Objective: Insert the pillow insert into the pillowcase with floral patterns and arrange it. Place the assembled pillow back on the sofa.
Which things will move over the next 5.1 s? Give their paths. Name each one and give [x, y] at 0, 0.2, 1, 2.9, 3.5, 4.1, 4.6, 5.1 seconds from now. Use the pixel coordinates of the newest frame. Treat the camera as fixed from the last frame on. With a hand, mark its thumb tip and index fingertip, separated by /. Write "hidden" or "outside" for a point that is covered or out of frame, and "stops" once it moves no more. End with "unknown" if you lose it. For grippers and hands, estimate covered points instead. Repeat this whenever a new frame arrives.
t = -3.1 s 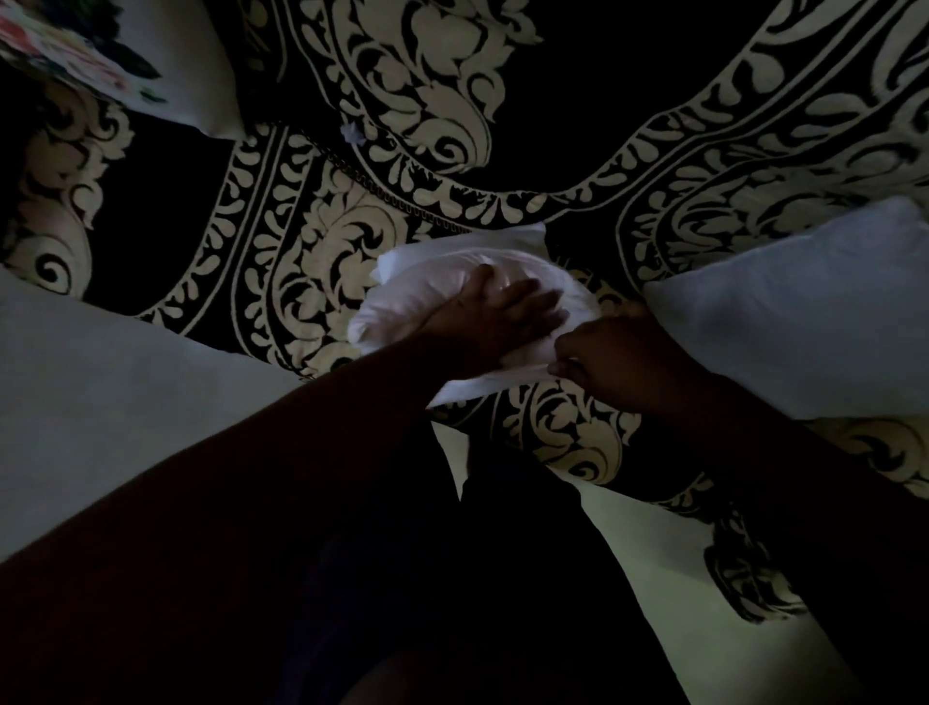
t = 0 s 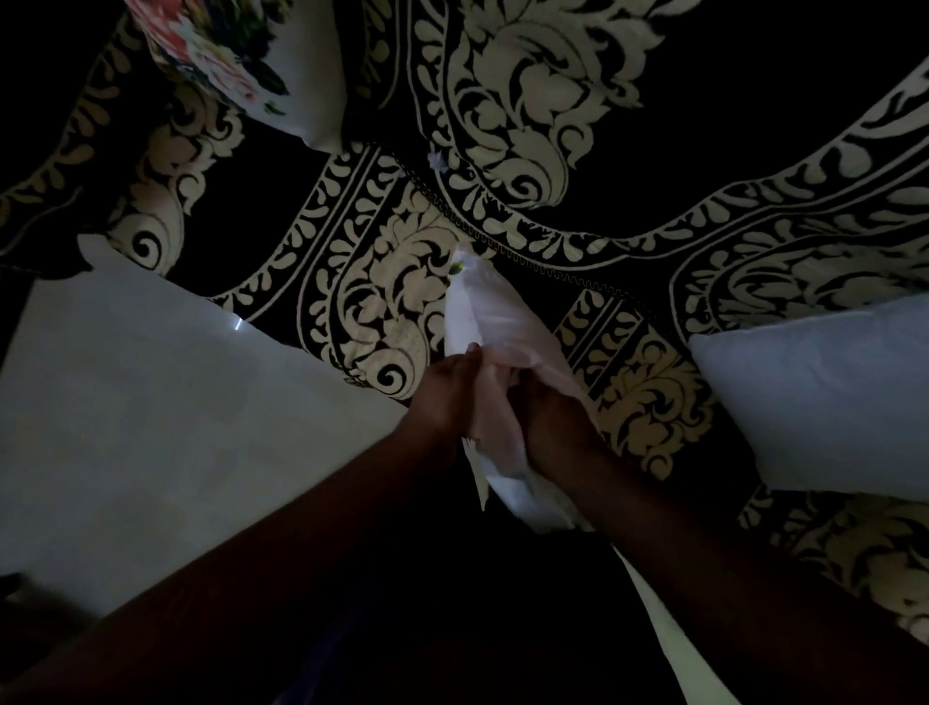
floral pillowcase: [501, 371] [510, 366] [480, 369] [527, 329] [551, 326] [547, 303] [544, 362] [522, 338]
white pillow insert: [505, 407] [497, 430] [467, 414] hidden hidden hidden hidden hidden
left hand: [475, 344]/[495, 382] [489, 369]/[491, 406] [413, 484]/[434, 428] [509, 267]/[499, 255] [624, 321]/[618, 319] [582, 223]/[562, 231] [567, 306]/[568, 266] [528, 313]/[521, 265]
right hand: [515, 395]/[512, 381] [474, 393]/[489, 377] [475, 472]/[478, 409] [625, 297]/[650, 329] [631, 292]/[620, 311] [623, 272]/[618, 285] [591, 319]/[616, 296] [535, 307]/[572, 283]

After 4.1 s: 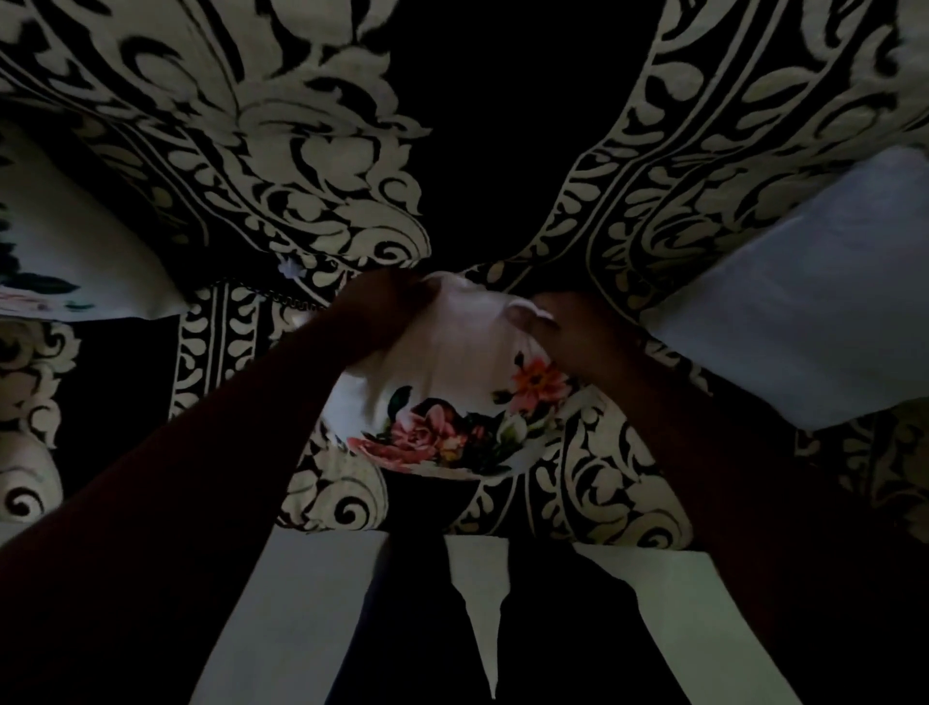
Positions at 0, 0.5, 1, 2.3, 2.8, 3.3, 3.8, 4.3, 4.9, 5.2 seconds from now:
floral pillowcase: [450, 378] [485, 433] [460, 407] [464, 387] [467, 439] [467, 434] [470, 441] stops
left hand: [438, 278]/[429, 291] [478, 364]/[459, 320] [455, 378]/[424, 332] [454, 362]/[426, 328] [466, 454]/[434, 411] [450, 388]/[435, 338] [513, 418]/[494, 358] [504, 417]/[483, 359] stops
right hand: [510, 307]/[519, 318] [515, 362]/[530, 323] [459, 369]/[485, 324] [469, 344]/[497, 307] [483, 434]/[509, 388] [477, 371]/[497, 330] [569, 322]/[570, 327] [563, 343]/[554, 340] [579, 325]/[579, 323] [592, 298]/[598, 288]

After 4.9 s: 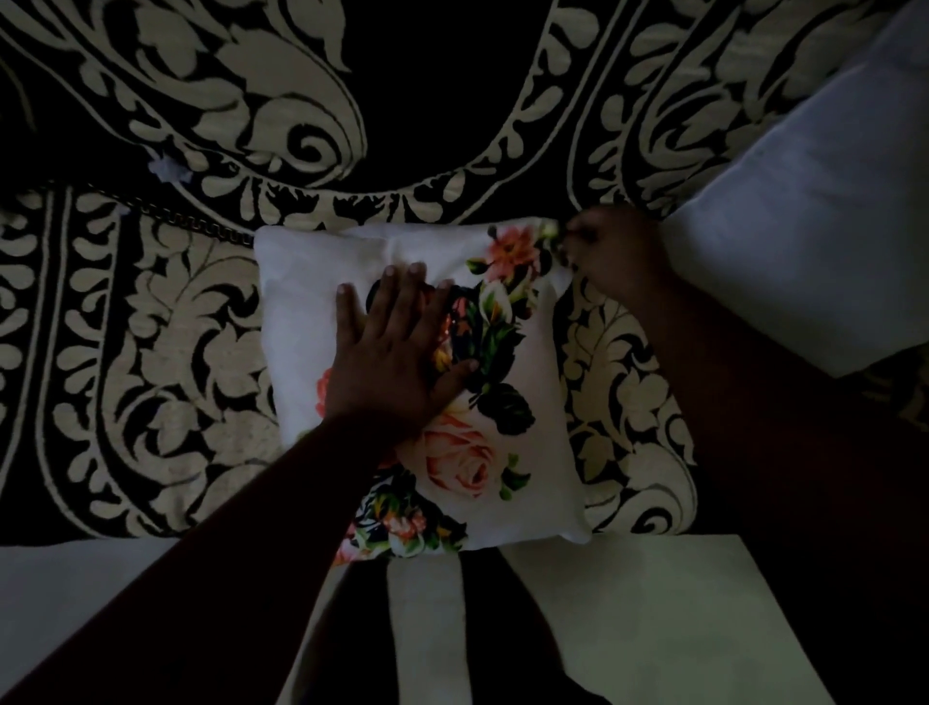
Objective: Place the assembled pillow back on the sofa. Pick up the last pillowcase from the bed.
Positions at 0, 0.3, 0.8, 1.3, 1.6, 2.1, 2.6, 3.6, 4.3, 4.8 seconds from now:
floral pillowcase: [424, 385] [430, 384] [437, 382] [440, 380] [434, 258] [394, 111] [397, 109] [372, 83] [372, 83] hidden
left hand: [470, 355]/[441, 276] [474, 354]/[443, 273] [365, 305]/[303, 242] [331, 353]/[257, 339] [289, 275]/[172, 192] [193, 28]/outside outside unknown
right hand: [564, 240]/[563, 242] [584, 196]/[587, 192] [485, 302]/[523, 254] [517, 340]/[564, 319] [518, 278]/[579, 222] [533, 14]/outside outside unknown

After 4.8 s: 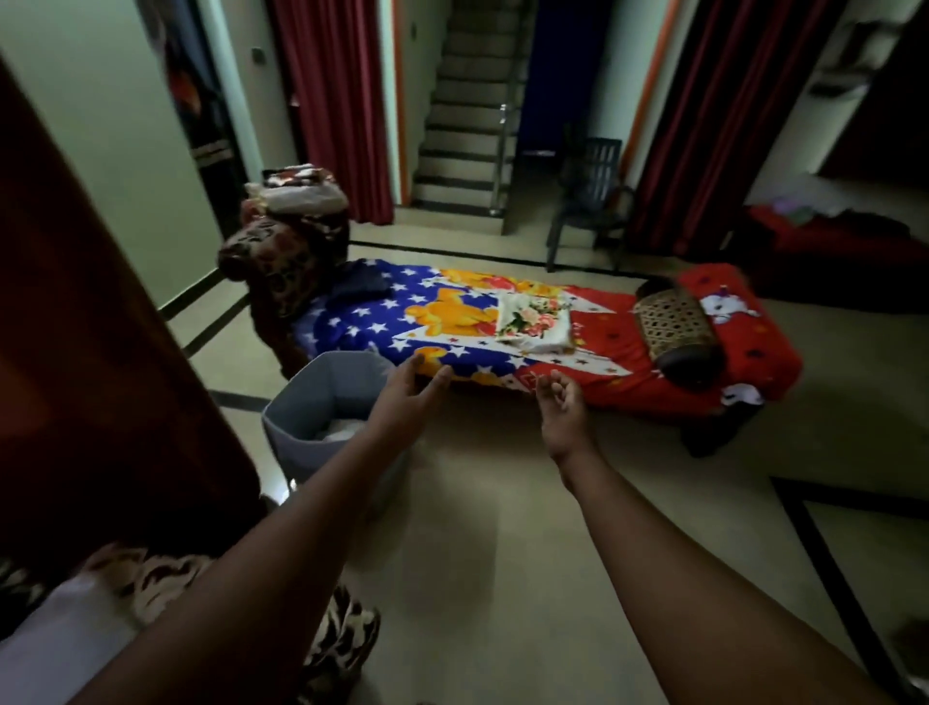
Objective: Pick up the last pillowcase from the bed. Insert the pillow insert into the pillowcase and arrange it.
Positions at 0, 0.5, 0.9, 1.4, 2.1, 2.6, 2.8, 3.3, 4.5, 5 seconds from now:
floral pillowcase: [534, 320] [534, 320] [534, 320] [534, 320] [534, 320] [534, 320] [534, 319] [534, 265] [515, 471] [505, 532]
left hand: [447, 374]/[429, 359] [494, 307]/[476, 300] [536, 283]/[517, 278] [541, 273]/[524, 273] [542, 287]/[527, 293] [559, 315]/[544, 319] [556, 314]/[542, 317] [536, 263]/[532, 261] [536, 447]/[519, 465] [527, 620]/[541, 703]
right hand: [538, 375]/[548, 373] [571, 334]/[581, 338] [598, 306]/[604, 315] [589, 286]/[594, 293] [570, 299]/[573, 309] [561, 336]/[570, 344] [559, 331]/[562, 337] [541, 252]/[537, 256] [480, 419]/[489, 426] [429, 506]/[437, 503]

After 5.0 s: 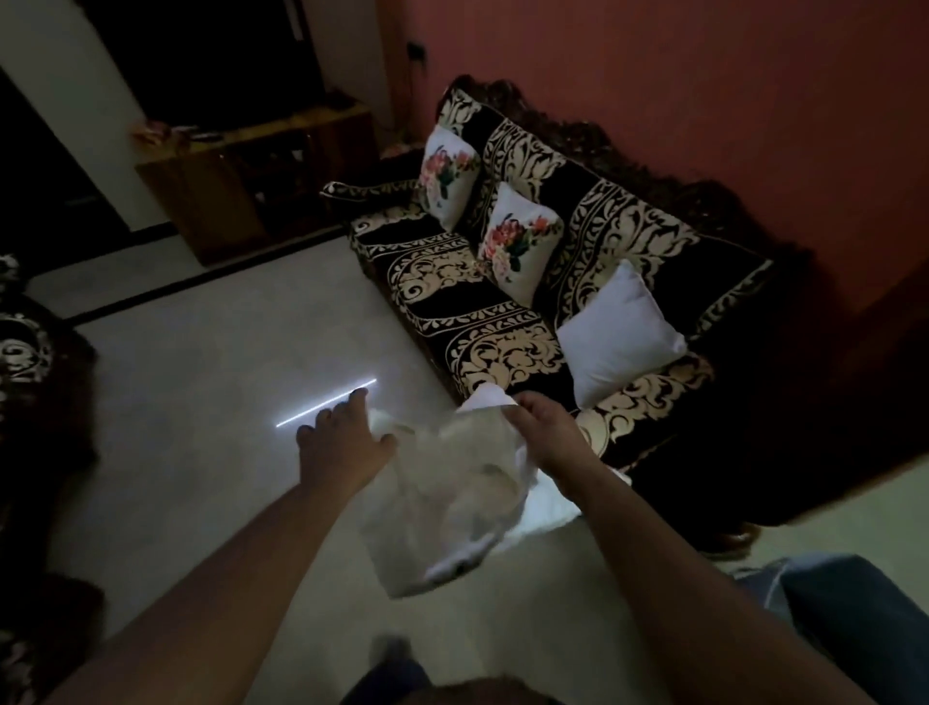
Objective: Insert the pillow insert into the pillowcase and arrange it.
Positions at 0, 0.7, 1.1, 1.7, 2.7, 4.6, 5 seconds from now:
floral pillowcase: [450, 494] [477, 369] [474, 350] [478, 267] [508, 277] [447, 246] [411, 217]
white pillow insert: [615, 336] [615, 336] [615, 336] [615, 336] [615, 336] [540, 236] [487, 192]
left hand: [391, 434]/[360, 395] [476, 364]/[472, 378] [434, 283]/[430, 287] [430, 207]/[431, 226] [486, 208]/[480, 227] [432, 201]/[432, 218] [404, 171]/[408, 189]
right hand: [505, 408]/[504, 420] [483, 282]/[494, 293] [545, 289]/[544, 284] [542, 242]/[537, 248] [571, 246]/[571, 255] [540, 237]/[553, 197] [501, 192]/[505, 153]

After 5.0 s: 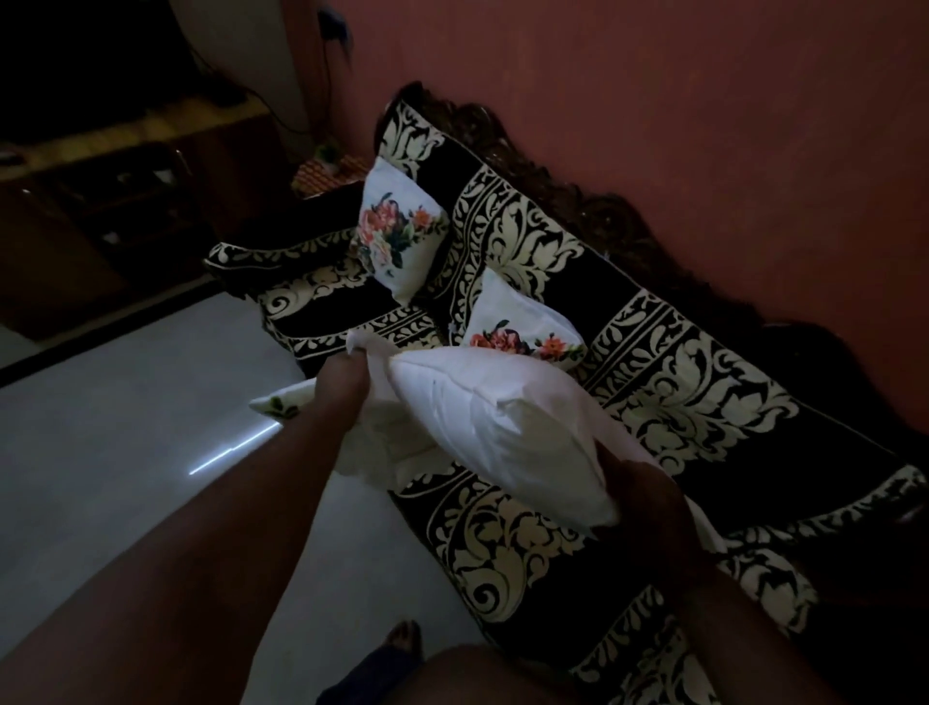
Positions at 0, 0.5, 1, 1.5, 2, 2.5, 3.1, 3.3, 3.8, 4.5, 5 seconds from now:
floral pillowcase: [374, 419] [390, 403] [404, 380] [434, 372] [507, 345] [524, 388] [560, 326] [537, 335] [499, 413] [488, 360] [572, 324]
white pillow insert: [530, 433] [496, 455] [497, 459] [511, 522] [496, 477] [507, 503] [566, 433] [587, 439] [612, 455] [611, 435] [584, 464]
left hand: [358, 352]/[365, 370] [438, 343]/[439, 370] [468, 338]/[466, 316] [548, 425]/[544, 413] [494, 389]/[503, 363] [549, 448]/[537, 457] [537, 504]/[515, 397] [578, 459]/[540, 379] [619, 415]/[585, 390] [568, 355]/[581, 362] [638, 374]/[637, 384]
right hand: [583, 493]/[591, 417] [493, 481]/[485, 441] [477, 444]/[475, 372] [489, 420]/[487, 443] [524, 427]/[542, 379] [562, 396]/[544, 388] [590, 359]/[585, 323] [689, 316]/[672, 302] [586, 456]/[633, 433] [598, 433]/[626, 403] [568, 427]/[591, 406]

